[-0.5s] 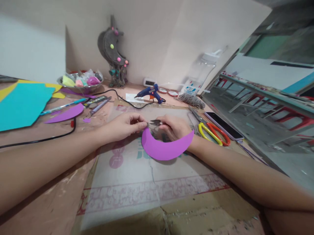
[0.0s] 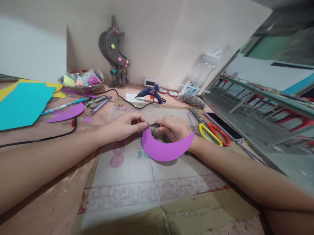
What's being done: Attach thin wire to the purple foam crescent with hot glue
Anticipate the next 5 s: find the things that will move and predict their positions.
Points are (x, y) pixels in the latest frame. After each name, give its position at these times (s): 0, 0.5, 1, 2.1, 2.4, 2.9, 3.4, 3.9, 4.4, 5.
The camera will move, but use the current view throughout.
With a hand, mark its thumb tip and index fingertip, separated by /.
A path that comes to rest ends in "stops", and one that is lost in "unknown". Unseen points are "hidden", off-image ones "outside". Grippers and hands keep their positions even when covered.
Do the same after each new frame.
purple foam crescent: (166, 151) (169, 141) (167, 142) (150, 157) (149, 158) (145, 159) stops
small metal snips: (156, 125) (159, 126) (165, 123) (165, 120) (158, 125) (156, 128) stops
thin gray wire strand: (152, 132) hidden hidden (154, 137) (153, 140) (151, 144) stops
left hand: (149, 126)/(147, 129) (148, 121)/(148, 122) (147, 124)/(152, 126) (149, 123)/(143, 131) (149, 123)/(143, 132) (150, 125)/(144, 134) (150, 126)/(144, 134) stops
right hand: (158, 128)/(154, 125) (154, 129)/(150, 129) (158, 128)/(151, 132) (165, 125)/(158, 119) (159, 129)/(154, 121) (158, 130)/(153, 124) stops

